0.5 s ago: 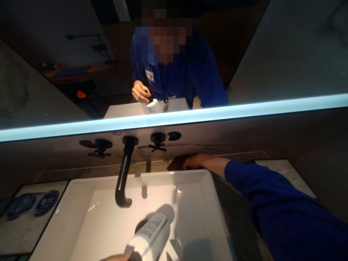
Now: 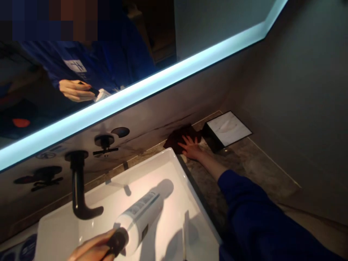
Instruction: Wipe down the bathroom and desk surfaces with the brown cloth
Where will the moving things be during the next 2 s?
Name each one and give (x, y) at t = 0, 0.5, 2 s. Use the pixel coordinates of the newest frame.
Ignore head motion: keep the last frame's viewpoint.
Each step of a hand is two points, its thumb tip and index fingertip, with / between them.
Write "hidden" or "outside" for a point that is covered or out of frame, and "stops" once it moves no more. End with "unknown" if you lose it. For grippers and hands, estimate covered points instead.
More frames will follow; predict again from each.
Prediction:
brown cloth: (182, 139) (232, 206) (242, 213)
right hand: (184, 152)/(179, 144) (229, 228)/(217, 214) (245, 142)/(251, 132)

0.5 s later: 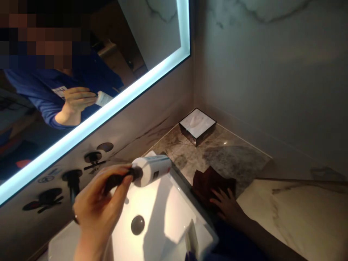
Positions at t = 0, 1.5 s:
right hand: (218, 211)/(207, 201) (212, 131)/(216, 122)

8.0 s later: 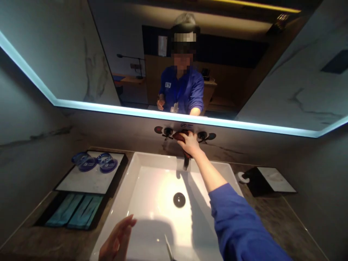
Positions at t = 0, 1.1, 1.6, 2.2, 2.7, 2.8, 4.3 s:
brown cloth: (182, 137) (132, 155) (102, 251) (151, 154) (206, 164) (213, 165) (216, 185)
left hand: (129, 226)/(129, 217) outside/(69, 254) (70, 236)/(80, 224) (112, 219)/(112, 209) (116, 213)/(109, 208) (115, 213)/(109, 209) (113, 214)/(108, 204)
right hand: (180, 141)/(180, 134) (129, 154)/(129, 148) outside (150, 158)/(144, 149) (214, 170)/(207, 169) (220, 171)/(215, 171) (216, 182)/(219, 179)

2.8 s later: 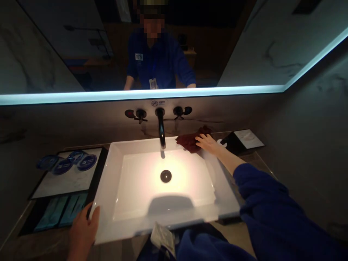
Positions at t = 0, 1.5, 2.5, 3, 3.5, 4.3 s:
brown cloth: (192, 141) (195, 158) (125, 215) (143, 172) (131, 173) (193, 196)
left hand: (98, 207)/(93, 205) (94, 209)/(91, 201) (92, 211)/(93, 198) (92, 210)/(93, 198) unknown
right hand: (199, 144)/(195, 146) (195, 155)/(199, 152) (133, 213)/(125, 210) (146, 170)/(148, 157) (126, 182)/(126, 171) (199, 205)/(190, 199)

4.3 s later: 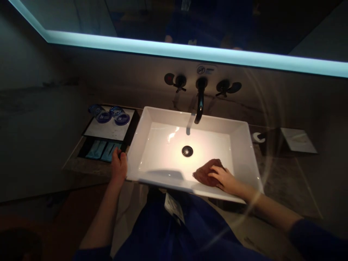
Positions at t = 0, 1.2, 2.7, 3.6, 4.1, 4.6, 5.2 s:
brown cloth: (210, 173) (210, 155) (163, 175) (161, 167) (167, 160) (155, 151) (219, 147)
left hand: (123, 153)/(117, 148) (127, 153)/(122, 147) (127, 154)/(123, 150) (127, 153)/(126, 150) (126, 154)/(126, 150) (127, 154)/(126, 151) (129, 152)/(129, 151)
right hand: (215, 182)/(207, 175) (211, 155)/(206, 147) (171, 184)/(165, 178) (154, 168)/(153, 167) (171, 176)/(163, 160) (152, 160)/(145, 153) (210, 145)/(214, 138)

